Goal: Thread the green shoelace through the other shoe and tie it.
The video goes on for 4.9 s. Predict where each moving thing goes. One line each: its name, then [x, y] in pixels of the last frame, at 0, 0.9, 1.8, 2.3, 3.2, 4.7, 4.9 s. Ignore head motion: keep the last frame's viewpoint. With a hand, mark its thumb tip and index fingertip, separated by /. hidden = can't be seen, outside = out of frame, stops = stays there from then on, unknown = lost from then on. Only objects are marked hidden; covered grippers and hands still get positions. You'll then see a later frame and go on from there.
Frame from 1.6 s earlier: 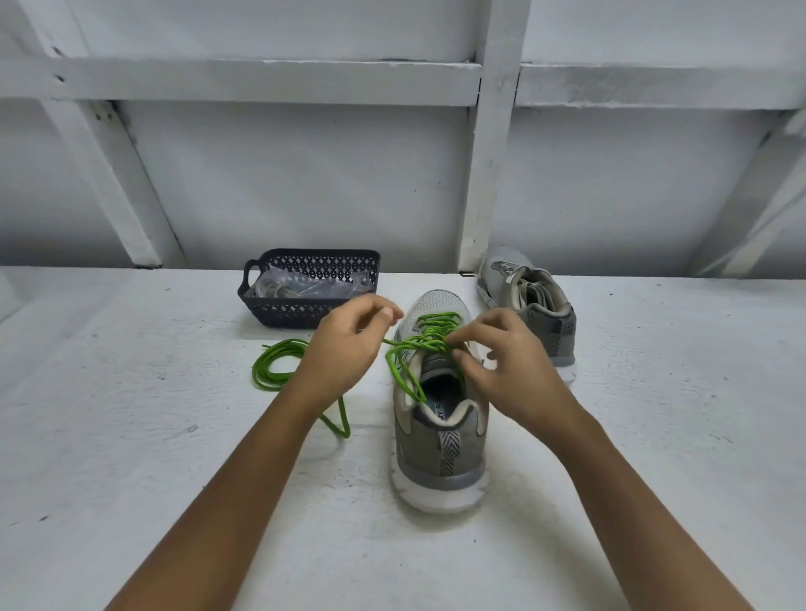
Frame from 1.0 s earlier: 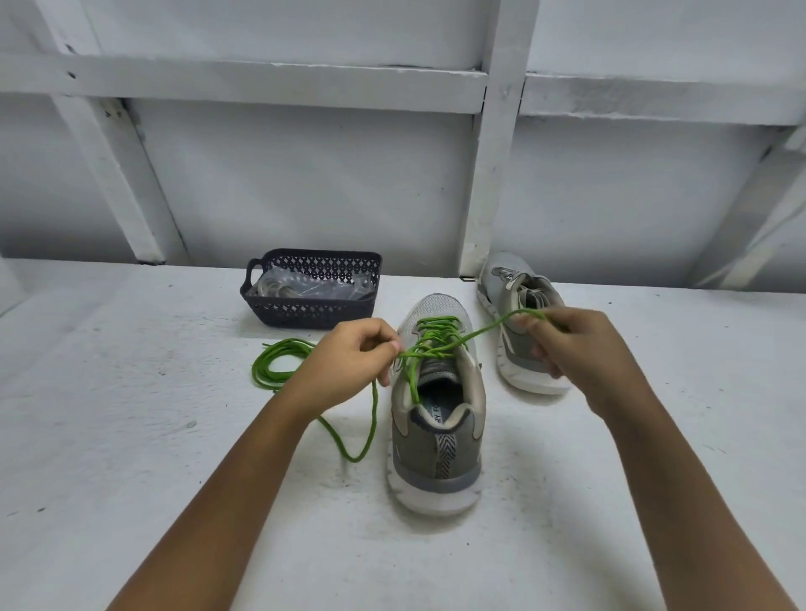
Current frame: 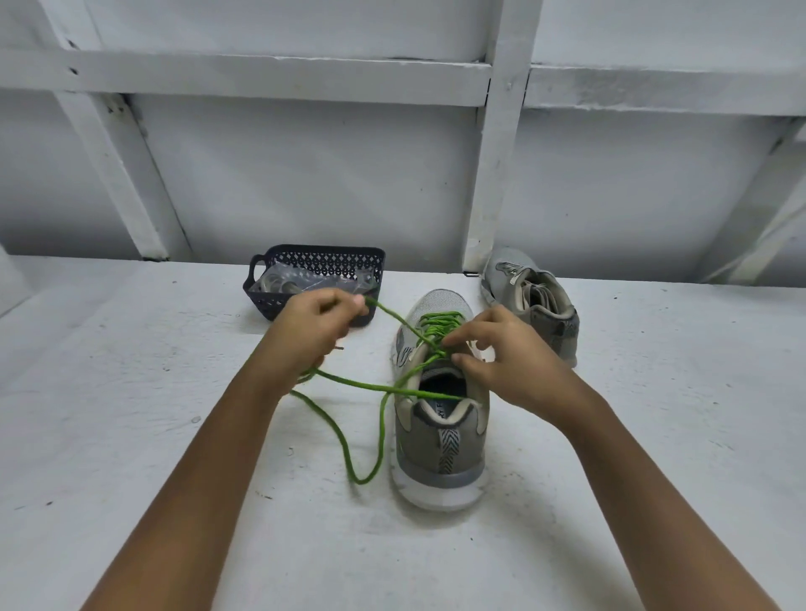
green shoelace: [435, 345] [447, 325] stops
left hand: [359, 297]/[365, 315] [421, 318]/[425, 314] [371, 368]/[317, 410] [445, 387]/[419, 334] [427, 381]/[440, 357] stops
right hand: [448, 353]/[437, 339] [517, 282]/[490, 318] [536, 347]/[507, 401] [482, 329]/[471, 333] [473, 344]/[471, 347] [484, 328]/[477, 340] [492, 327]/[493, 341]

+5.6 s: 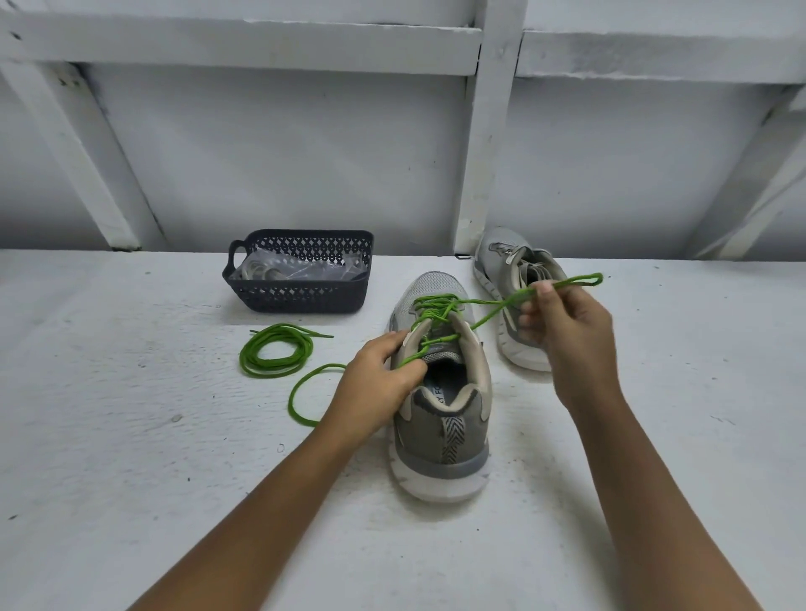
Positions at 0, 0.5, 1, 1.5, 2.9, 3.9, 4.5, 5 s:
left hand: [421, 367]/[436, 339] [423, 367]/[440, 338] [411, 322]/[421, 326] [411, 277]/[417, 277] [340, 282]/[349, 279] [392, 315]/[399, 301] [398, 315]/[400, 301] [334, 291]/[350, 297]
right hand: [539, 281]/[528, 293] [532, 283]/[519, 299] [463, 313]/[461, 321] [457, 326]/[459, 324] stops

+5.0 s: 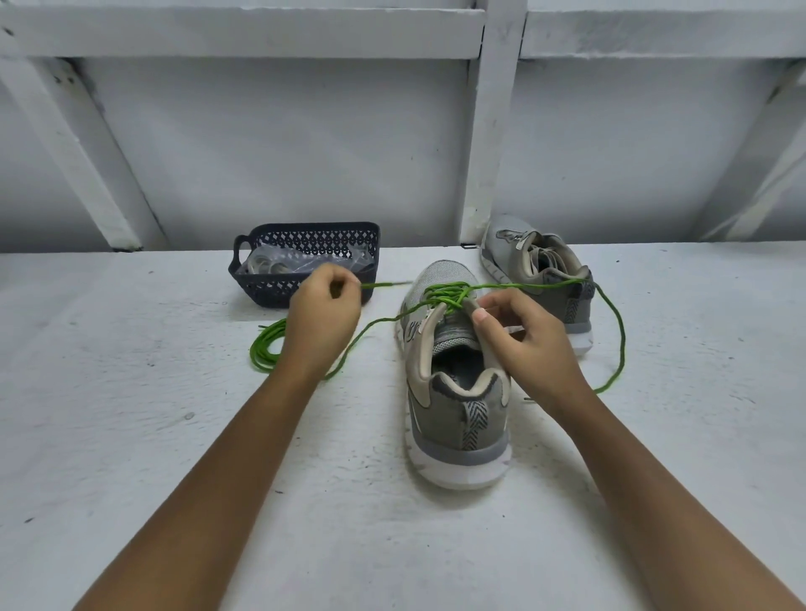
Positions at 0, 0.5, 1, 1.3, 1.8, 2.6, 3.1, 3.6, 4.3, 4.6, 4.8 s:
left hand: [345, 282]/[362, 287] [423, 313]/[432, 300] [446, 347]/[442, 319] [442, 356]/[437, 308] [440, 353]/[438, 311] [436, 353]/[429, 311] stops
right hand: [476, 309]/[474, 310] [493, 303]/[488, 292] [506, 342]/[497, 370] [480, 284]/[479, 294] [472, 270]/[475, 288] [474, 291]/[477, 315] [473, 289]/[474, 311] [478, 289]/[483, 312] [526, 243]/[516, 261] [478, 290]/[476, 305] [516, 254]/[510, 270]

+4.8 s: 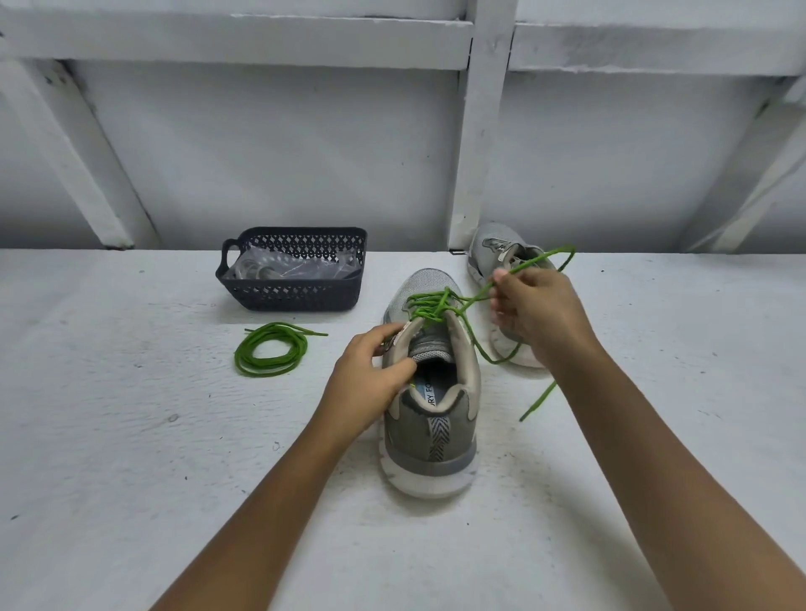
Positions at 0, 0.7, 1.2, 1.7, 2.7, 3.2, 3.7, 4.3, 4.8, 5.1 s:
left hand: [413, 363]/[411, 323] [416, 339]/[409, 319] [418, 314]/[422, 317] [410, 257]/[410, 269] [426, 300]/[417, 318] [365, 268]/[356, 292] [393, 306]/[381, 321] [417, 308]/[407, 328] [338, 304]/[330, 323] [413, 314]/[415, 322]
right hand: [494, 268]/[487, 284] [488, 276]/[493, 322] [449, 333]/[452, 329] [455, 332]/[455, 327] stops

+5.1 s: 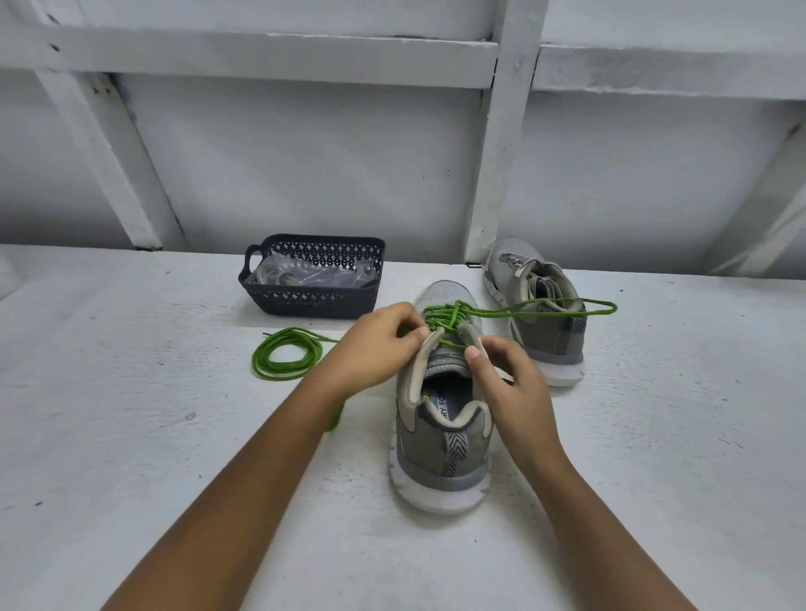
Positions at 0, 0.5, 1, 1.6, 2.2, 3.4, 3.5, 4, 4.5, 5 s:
left hand: [428, 326]/[429, 334] [349, 309]/[364, 316] [414, 333]/[417, 333] [439, 371]/[440, 325] [427, 374]/[433, 340] stops
right hand: [469, 346]/[471, 340] [481, 334]/[466, 342] [460, 305]/[466, 311] [472, 317]/[480, 343] [468, 306]/[459, 318] [489, 281]/[488, 302] [480, 286]/[475, 310] [485, 282]/[480, 307] [487, 284]/[481, 309] [481, 286]/[474, 304]

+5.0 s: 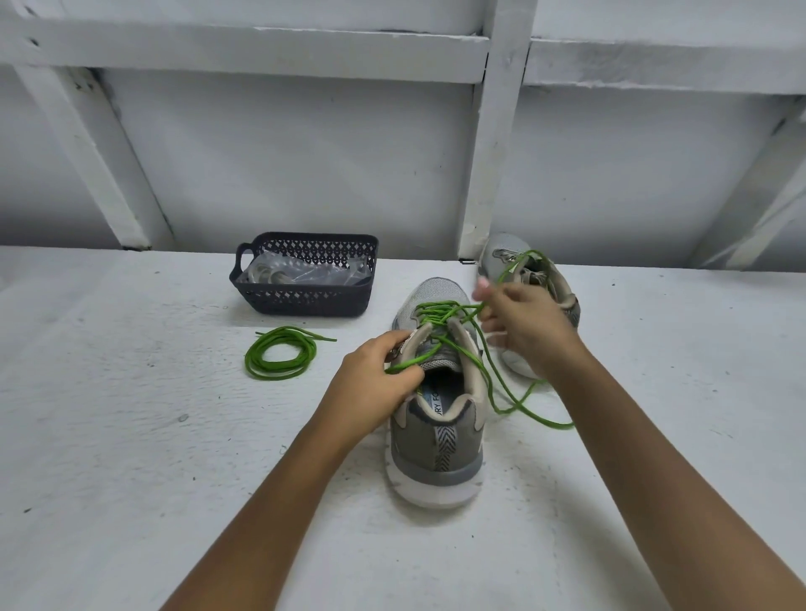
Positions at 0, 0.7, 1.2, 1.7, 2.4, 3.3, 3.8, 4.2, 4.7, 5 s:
left hand: [418, 369]/[427, 335] [420, 369]/[425, 334] [421, 364]/[421, 331] [423, 364]/[423, 333] [420, 325]/[429, 330] [439, 293]/[442, 293] [415, 300]/[414, 306] [413, 282]/[407, 280] [355, 263]/[363, 269] [410, 317]/[412, 309]
right hand: [475, 282]/[469, 300] [479, 297]/[475, 313] [476, 308]/[475, 318] [458, 315]/[457, 328] [490, 317]/[479, 342] [466, 341]/[464, 341] stops

